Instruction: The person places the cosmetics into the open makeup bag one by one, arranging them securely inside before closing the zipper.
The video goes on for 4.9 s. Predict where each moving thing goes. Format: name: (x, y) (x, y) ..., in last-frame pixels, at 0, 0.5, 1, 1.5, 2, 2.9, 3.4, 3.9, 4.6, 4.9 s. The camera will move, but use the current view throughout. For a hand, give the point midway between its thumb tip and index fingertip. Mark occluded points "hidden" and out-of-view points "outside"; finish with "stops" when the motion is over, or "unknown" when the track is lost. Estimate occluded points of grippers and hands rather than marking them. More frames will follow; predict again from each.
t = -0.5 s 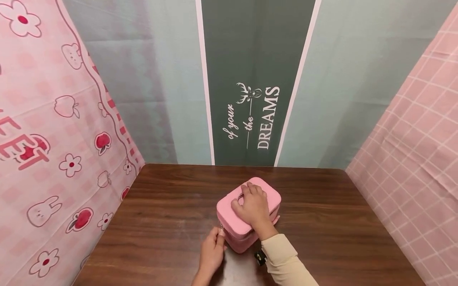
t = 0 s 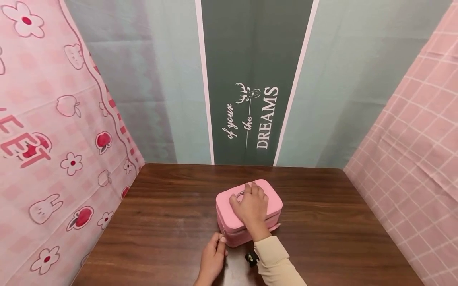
left hand: (229, 243) (227, 243) (228, 241) (225, 239) (220, 236) (224, 235) (231, 234) (227, 232) (231, 231) (235, 234)
right hand: (245, 190) (239, 195) (241, 195) (243, 193) (247, 198) (260, 196) (263, 199) (244, 201) (247, 195) (250, 192)

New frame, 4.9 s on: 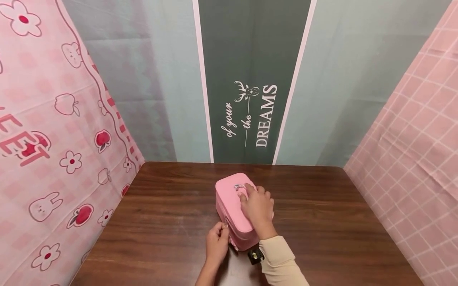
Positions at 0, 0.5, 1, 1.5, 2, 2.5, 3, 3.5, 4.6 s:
left hand: (232, 233) (230, 235) (230, 235) (227, 232) (221, 238) (219, 231) (221, 236) stops
right hand: (248, 190) (246, 193) (234, 202) (241, 191) (242, 188) (233, 194) (232, 196) (242, 188) (234, 197)

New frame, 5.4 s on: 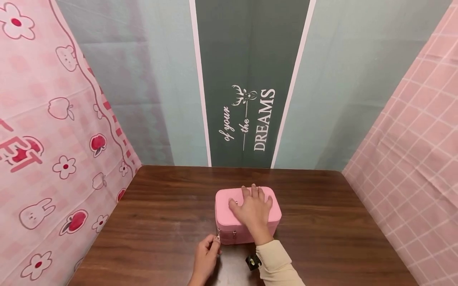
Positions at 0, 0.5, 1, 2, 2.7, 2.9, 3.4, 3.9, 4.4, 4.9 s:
left hand: (224, 247) (219, 249) (219, 248) (230, 241) (226, 212) (225, 212) (225, 203) (230, 191) (231, 188) (237, 218)
right hand: (242, 194) (242, 203) (242, 203) (250, 201) (281, 200) (280, 199) (279, 209) (274, 221) (269, 224) (265, 195)

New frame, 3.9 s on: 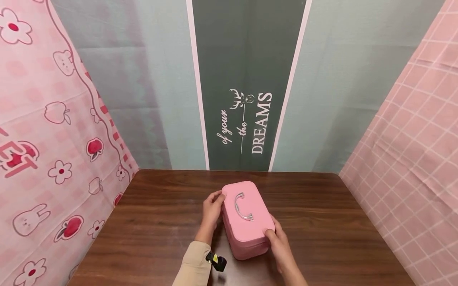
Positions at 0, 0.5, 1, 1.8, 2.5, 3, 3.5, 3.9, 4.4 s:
left hand: (228, 194) (229, 192) (235, 221) (232, 223) (222, 211) (221, 224) (231, 232) (225, 222) (220, 213)
right hand: (273, 224) (268, 227) (263, 198) (265, 197) (275, 217) (283, 203) (271, 198) (275, 200) (279, 212)

